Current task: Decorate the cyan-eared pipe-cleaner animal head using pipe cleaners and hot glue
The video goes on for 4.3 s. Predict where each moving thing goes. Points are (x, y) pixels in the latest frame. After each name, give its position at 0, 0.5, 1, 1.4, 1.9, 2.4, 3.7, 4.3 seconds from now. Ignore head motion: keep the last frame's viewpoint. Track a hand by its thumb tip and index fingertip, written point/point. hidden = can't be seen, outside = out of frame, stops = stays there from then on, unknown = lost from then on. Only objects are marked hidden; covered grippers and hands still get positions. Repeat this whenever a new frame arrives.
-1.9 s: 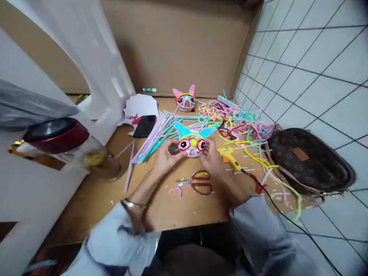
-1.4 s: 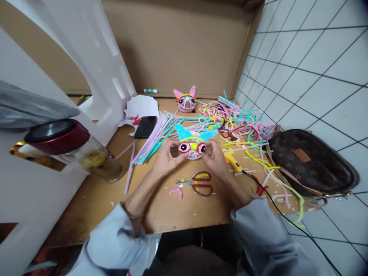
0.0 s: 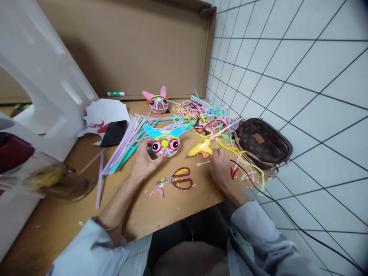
yellow hot glue gun: (202, 148) (209, 143) stops
left hand: (166, 154)/(155, 142) (168, 154)/(158, 144) (168, 155)/(161, 138) (167, 156)/(164, 140) (166, 158)/(162, 143) (165, 157)/(161, 142) (166, 157)/(162, 143) (170, 156)/(157, 142)
right hand: (214, 156)/(210, 152) (216, 147)/(216, 147) (183, 137)/(182, 143) (178, 137)/(180, 143) (176, 141)/(180, 141) (178, 140)/(181, 143) (177, 143)/(181, 144) (180, 144)/(185, 143)

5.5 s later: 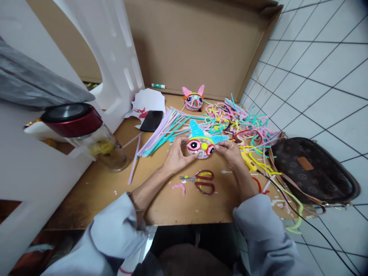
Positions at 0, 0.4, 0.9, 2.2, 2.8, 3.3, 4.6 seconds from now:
yellow pipe cleaner: (263, 166) (263, 166) (263, 166) (262, 155) (212, 159) (203, 167) (209, 167)
left hand: (197, 156)/(189, 142) (195, 154)/(187, 141) (186, 142)/(183, 142) (192, 148)/(190, 146) (203, 163)/(200, 142) (212, 176)/(209, 164) (199, 154)/(191, 161)
right hand: (212, 146)/(216, 147) (218, 143)/(220, 143) (235, 139)/(229, 146) (271, 165)/(265, 162) (216, 166)/(218, 168) (210, 175)/(210, 179) (237, 182)/(238, 190)

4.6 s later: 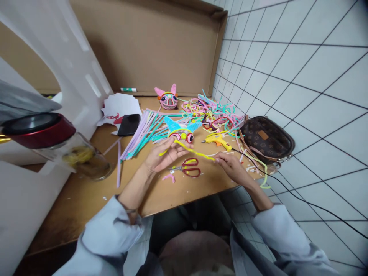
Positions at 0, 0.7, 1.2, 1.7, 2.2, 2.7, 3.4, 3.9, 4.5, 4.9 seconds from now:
red-handled scissors: (186, 167) (185, 168) (212, 167) (242, 166) (206, 162) (207, 164) (199, 168) (203, 172) stops
yellow pipe cleaner: (189, 150) (183, 141) (184, 135) (190, 135) (190, 153) (191, 156) (183, 155) (185, 154) (200, 160) (201, 160)
left hand: (177, 137)/(173, 148) (167, 135)/(164, 143) (169, 138)/(164, 144) (171, 139)/(167, 144) (183, 150)/(179, 154) (187, 152)/(179, 160) (182, 152)/(175, 160) (187, 152)/(183, 159) (182, 157)/(175, 161) (198, 161)/(200, 155)
right hand: (215, 157)/(217, 164) (188, 170)/(182, 168) (211, 174)/(205, 163) (237, 166)/(230, 165) (202, 158)/(199, 164) (201, 162)/(202, 169) (201, 174)/(198, 172) (190, 159)/(188, 160) (211, 158)/(211, 165) (204, 162)/(203, 168)

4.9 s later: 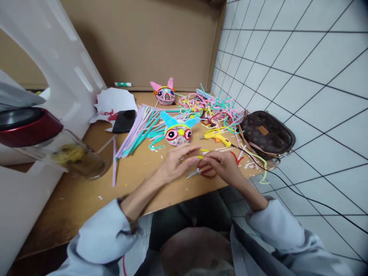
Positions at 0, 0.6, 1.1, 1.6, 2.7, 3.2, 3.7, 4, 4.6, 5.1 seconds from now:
yellow pipe cleaner: (200, 158) (201, 162) (191, 147) (189, 144) (180, 124) (179, 127) stops
left hand: (197, 158)/(199, 152) (195, 163)/(196, 166) (182, 147)/(181, 154) (179, 144)/(179, 151) (166, 126)/(166, 128) (164, 129)/(165, 130) (163, 131)/(166, 132) stops
right hand: (203, 159)/(202, 166) (207, 162)/(208, 171) (211, 151)/(208, 151) (202, 145)/(198, 151) (197, 124)/(191, 127) (195, 127)/(190, 130) (194, 128)/(190, 132) stops

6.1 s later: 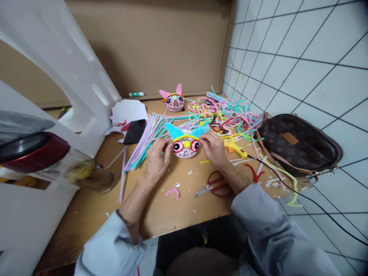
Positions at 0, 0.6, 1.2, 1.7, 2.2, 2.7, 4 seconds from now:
red-handled scissors: (213, 186) (213, 186) (211, 185) (231, 188) (221, 192) (220, 182) (219, 185)
yellow pipe cleaner: (186, 137) (196, 161) (202, 163) (201, 160) (206, 170) (200, 168) (193, 150)
left hand: (171, 144)/(172, 146) (190, 166)/(192, 159) (196, 167)/(201, 166) (197, 166)/(203, 161) (204, 173)/(210, 172) (198, 171)/(202, 167) (176, 152)/(179, 151)
right hand: (201, 140)/(198, 143) (203, 159)/(196, 161) (215, 187)/(205, 183) (220, 191)/(215, 176) (207, 193)/(209, 190) (220, 191)/(217, 180) (212, 154)/(210, 158)

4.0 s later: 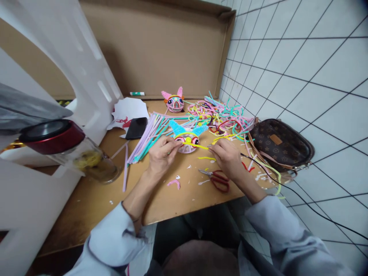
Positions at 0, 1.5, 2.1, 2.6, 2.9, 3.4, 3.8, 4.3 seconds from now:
yellow pipe cleaner: (194, 145) (187, 134) stops
left hand: (180, 145)/(182, 146) (176, 136)/(177, 137) (175, 137)/(177, 139) (176, 138)/(174, 136) (177, 137)/(172, 135) (176, 137)/(175, 137) (174, 137)/(175, 136) (174, 134)/(175, 138)
right hand: (211, 149)/(209, 153) (200, 135)/(195, 137) (199, 137)/(193, 138) (198, 137)/(193, 138) (198, 137)/(194, 138) (198, 137)/(195, 139) (200, 136)/(195, 138) (202, 135)/(196, 137)

